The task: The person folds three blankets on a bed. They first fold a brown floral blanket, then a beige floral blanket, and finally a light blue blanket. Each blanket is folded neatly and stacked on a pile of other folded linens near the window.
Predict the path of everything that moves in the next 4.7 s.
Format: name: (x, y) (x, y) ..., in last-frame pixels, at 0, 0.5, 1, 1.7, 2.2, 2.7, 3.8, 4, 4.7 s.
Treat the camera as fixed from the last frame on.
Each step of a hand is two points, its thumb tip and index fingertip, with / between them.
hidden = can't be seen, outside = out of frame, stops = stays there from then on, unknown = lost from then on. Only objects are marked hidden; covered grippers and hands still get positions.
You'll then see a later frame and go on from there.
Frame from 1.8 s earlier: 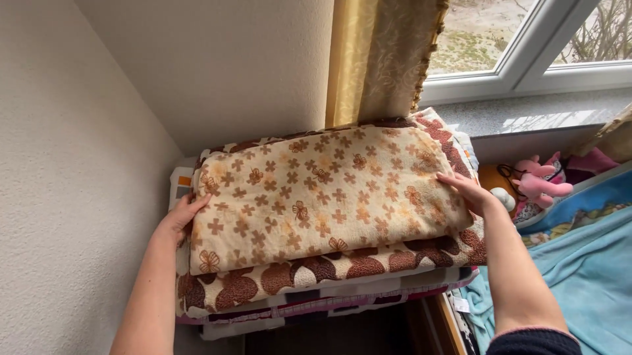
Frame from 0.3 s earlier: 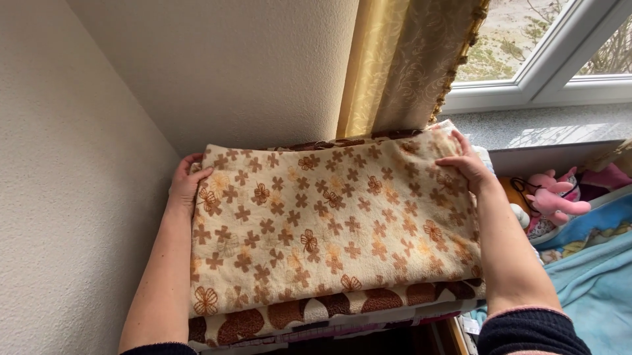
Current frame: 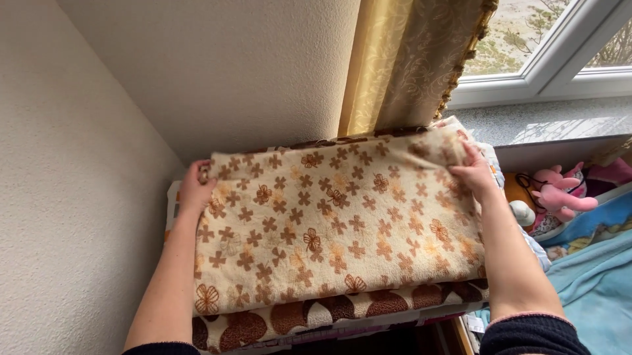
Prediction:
left hand: (217, 182)/(209, 163) (315, 193)/(307, 178) (253, 188)/(233, 178) (312, 191)/(290, 181) (506, 278)/(488, 247) outside outside outside outside
right hand: (445, 172)/(459, 139) (322, 187)/(322, 165) (395, 161)/(405, 147) (456, 200)/(460, 189) (591, 330)/(589, 320) outside outside outside outside

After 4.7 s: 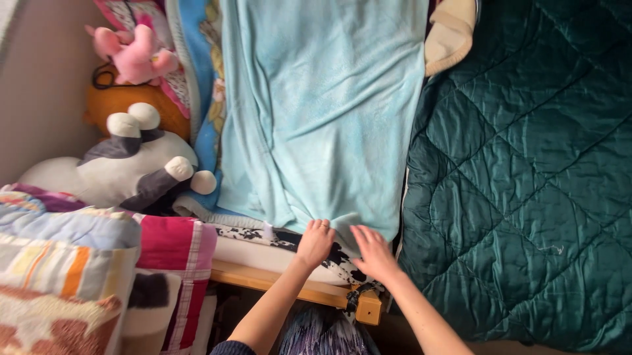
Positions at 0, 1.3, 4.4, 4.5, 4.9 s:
light blue fleece blanket: (321, 108) (341, 65) (329, 39) (327, 39) (331, 31)
left hand: (331, 236)/(330, 235) (230, 152)/(224, 151) (151, 111)/(142, 102) (157, 116)/(145, 106) (128, 91)/(128, 99)
right hand: (353, 261)/(349, 229) (554, 174)/(582, 185) unknown

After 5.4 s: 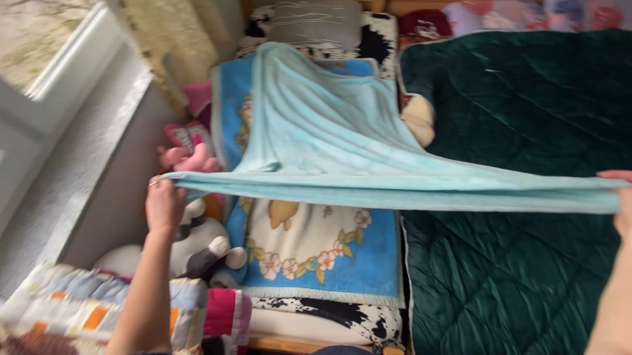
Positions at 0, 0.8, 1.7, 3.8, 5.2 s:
light blue fleece blanket: (336, 143) (334, 175) (334, 184) (378, 204) (363, 188)
left hand: (180, 190)/(173, 187) (165, 221)/(172, 217) (162, 243)/(147, 246) (48, 145)/(49, 134) (245, 131)/(245, 130)

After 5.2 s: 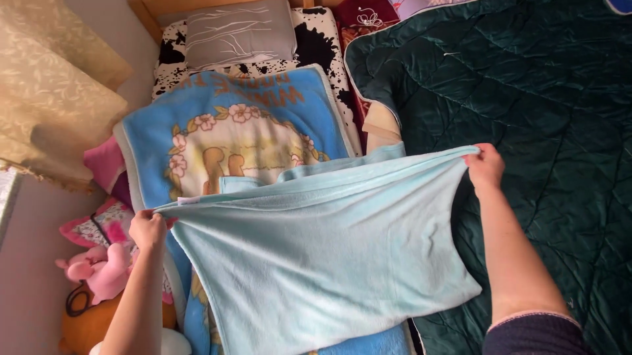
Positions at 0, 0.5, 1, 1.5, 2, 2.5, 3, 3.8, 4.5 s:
light blue fleece blanket: (326, 251) (327, 247) (324, 251) (316, 252) (307, 257) (315, 279) (263, 312) (292, 223) (339, 272)
left hand: (160, 215)/(161, 211) (235, 240)/(233, 228) (343, 307)/(349, 304) (394, 308)/(397, 291) (386, 315)/(399, 295) outside outside unknown
right hand: (469, 153)/(472, 145) (439, 222)/(448, 204) (459, 296)/(468, 294) (428, 280)/(429, 272) (410, 288)/(408, 281) (398, 287)/(383, 280) (402, 247)/(406, 243) unknown

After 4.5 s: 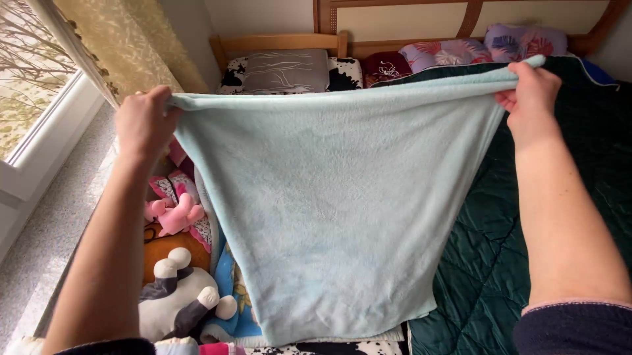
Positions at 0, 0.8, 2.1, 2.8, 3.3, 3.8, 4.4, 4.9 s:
light blue fleece blanket: (341, 202) (337, 169) (329, 249) (322, 239) (323, 243) (323, 234) (323, 249) (312, 274)
left hand: (174, 106)/(164, 106) (159, 187)/(149, 183) (230, 254)/(225, 245) (244, 207)/(240, 203) (268, 241)/(256, 242) (269, 241)/(266, 246) (264, 238)/(259, 230) (222, 310)/(189, 289)
right hand: (513, 63)/(514, 64) (523, 138)/(534, 125) (433, 218)/(429, 215) (385, 189)/(392, 184) (382, 227)/(400, 225) (373, 227)/(382, 223) (371, 224)/(370, 208) (374, 216)/(370, 192)

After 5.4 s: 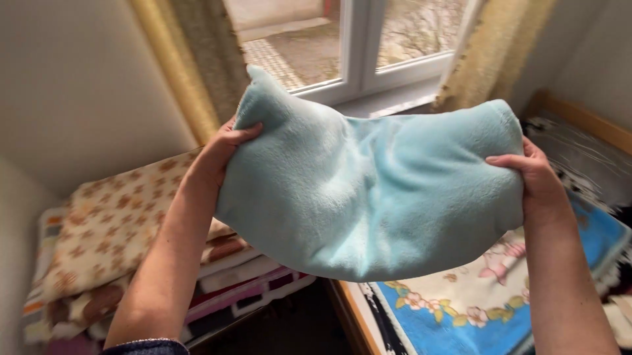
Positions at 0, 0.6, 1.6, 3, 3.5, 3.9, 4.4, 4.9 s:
light blue fleece blanket: (367, 189) (188, 188) (196, 195) (184, 198) stops
left hand: (261, 129)/(264, 109) (0, 147)/(16, 144) (76, 220)/(79, 225) (165, 208)/(158, 195) (119, 208)/(95, 212) (164, 175)/(158, 166) (118, 190)/(104, 191) (103, 195)/(90, 193)
right hand: (489, 163)/(493, 137) (294, 107)/(291, 88) (290, 159)/(297, 158) (208, 189)/(212, 174) (285, 161)/(299, 152) (202, 166)/(203, 151) (260, 147)/(267, 138) (269, 149)/(277, 140)

